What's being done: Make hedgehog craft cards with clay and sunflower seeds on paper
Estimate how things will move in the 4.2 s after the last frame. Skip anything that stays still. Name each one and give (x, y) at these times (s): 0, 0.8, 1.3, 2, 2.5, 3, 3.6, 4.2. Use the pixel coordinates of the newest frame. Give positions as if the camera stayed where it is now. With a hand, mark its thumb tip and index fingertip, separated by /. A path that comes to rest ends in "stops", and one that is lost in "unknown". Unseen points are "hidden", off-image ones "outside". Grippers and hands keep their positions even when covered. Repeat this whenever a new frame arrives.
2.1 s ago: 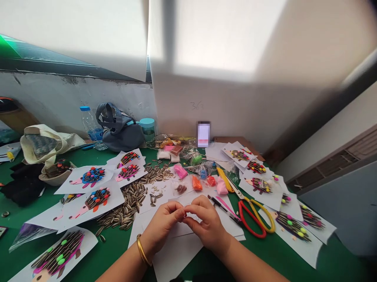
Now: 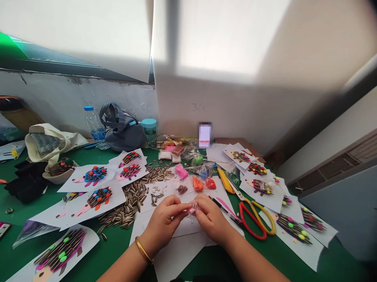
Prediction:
bag of pale pink clay: (193, 208) (194, 212) (196, 210) (211, 187) (219, 188) stops
left hand: (187, 212)/(193, 207) (187, 212)/(189, 211) (183, 206)/(184, 210) (177, 198)/(179, 196) (181, 202)/(181, 205) (188, 207)/(185, 195) (190, 208)/(188, 206) (183, 202)/(185, 198)
right hand: (195, 209)/(194, 215) (195, 205)/(197, 216) (196, 202)/(197, 213) (212, 190)/(206, 185) (202, 200)/(197, 189) (190, 210)/(182, 203) (188, 210)/(186, 210) (188, 211)/(185, 212)

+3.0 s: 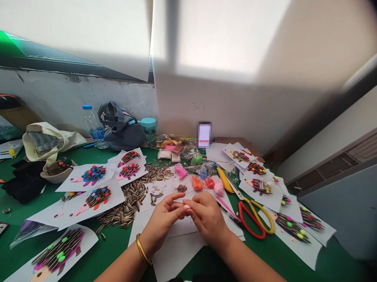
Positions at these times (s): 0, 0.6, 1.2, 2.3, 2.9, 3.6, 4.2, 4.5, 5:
left hand: (188, 207)/(185, 195) (189, 208)/(187, 205) (183, 201)/(184, 197) (187, 206)/(187, 218) (188, 206)/(187, 212) (185, 205)/(183, 214) (186, 207)/(186, 200) (188, 208)/(186, 216) (187, 207)/(189, 214)
right hand: (189, 209)/(182, 202) (187, 210)/(186, 209) (187, 210)/(185, 211) (189, 207)/(187, 211) (192, 208)/(188, 196) (189, 212)/(187, 211) (187, 213)/(182, 208) (189, 214)/(183, 202) (190, 211)/(183, 210)

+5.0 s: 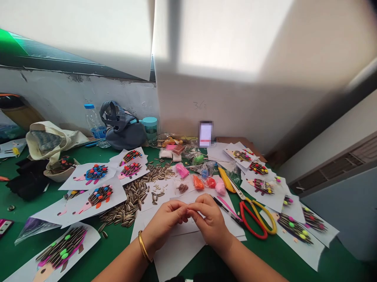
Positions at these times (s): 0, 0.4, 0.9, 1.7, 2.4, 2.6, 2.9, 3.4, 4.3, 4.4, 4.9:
left hand: (189, 206)/(190, 213) (188, 205)/(189, 212) (191, 209)/(188, 209) (188, 207)/(185, 200) (191, 206)/(192, 212) (189, 204)/(189, 212) (189, 206)/(188, 207) (188, 203)/(188, 212) (189, 206)/(188, 210) (188, 206)/(189, 207) (186, 204)/(189, 203)

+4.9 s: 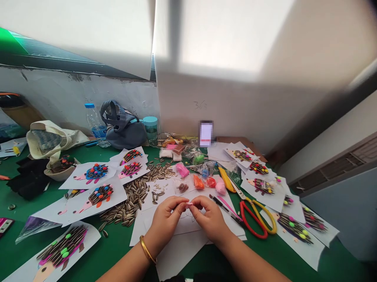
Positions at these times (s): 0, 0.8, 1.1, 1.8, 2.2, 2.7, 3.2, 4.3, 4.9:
left hand: (187, 204)/(190, 202) (189, 206)/(189, 209) (188, 204)/(186, 200) (189, 204)/(187, 198) (190, 204)/(188, 205) (192, 205)/(190, 210) stops
right hand: (190, 205)/(189, 209) (189, 211)/(189, 214) (188, 208)/(188, 209) (189, 204)/(190, 209) (190, 205)/(188, 203) (191, 203)/(190, 204) (191, 202)/(190, 206) (188, 211)/(187, 201) (191, 205)/(187, 196)

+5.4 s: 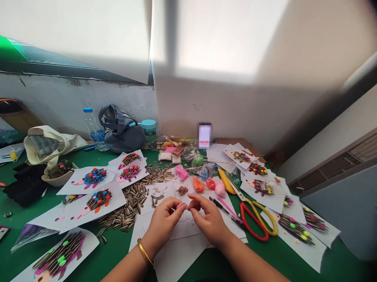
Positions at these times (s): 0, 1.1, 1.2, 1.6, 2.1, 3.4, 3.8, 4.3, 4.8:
left hand: (186, 204)/(187, 210) (192, 212)/(190, 214) (191, 210)/(190, 212) (189, 207)/(190, 209) (187, 206)/(187, 209) (189, 207)/(184, 192) (188, 205)/(187, 208) (188, 206)/(188, 208) (191, 211)/(189, 214)
right hand: (192, 210)/(188, 196) (190, 208)/(191, 214) (191, 207)/(191, 213) (190, 209)/(188, 201) (188, 212)/(187, 202) (190, 207)/(188, 209) (188, 208)/(189, 210) (188, 209)/(188, 212) (189, 208)/(190, 213)

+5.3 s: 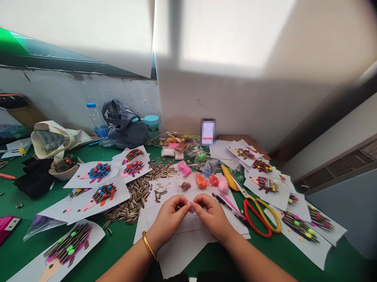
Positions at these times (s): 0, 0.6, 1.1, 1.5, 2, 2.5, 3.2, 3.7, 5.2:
left hand: (193, 204)/(191, 207) (192, 203)/(189, 204) (188, 205)/(185, 201) (192, 205)/(188, 207) (191, 204)/(191, 197) (191, 204)/(186, 206) (193, 206)/(189, 199) (192, 206)/(189, 198) (192, 204)/(191, 206)
right hand: (192, 203)/(192, 207) (191, 204)/(192, 204) (193, 203)/(193, 205) (193, 203)/(192, 205) (189, 208)/(186, 199) (189, 210)/(186, 202) (187, 212)/(185, 204) (187, 213)/(183, 205) (193, 203)/(192, 205)

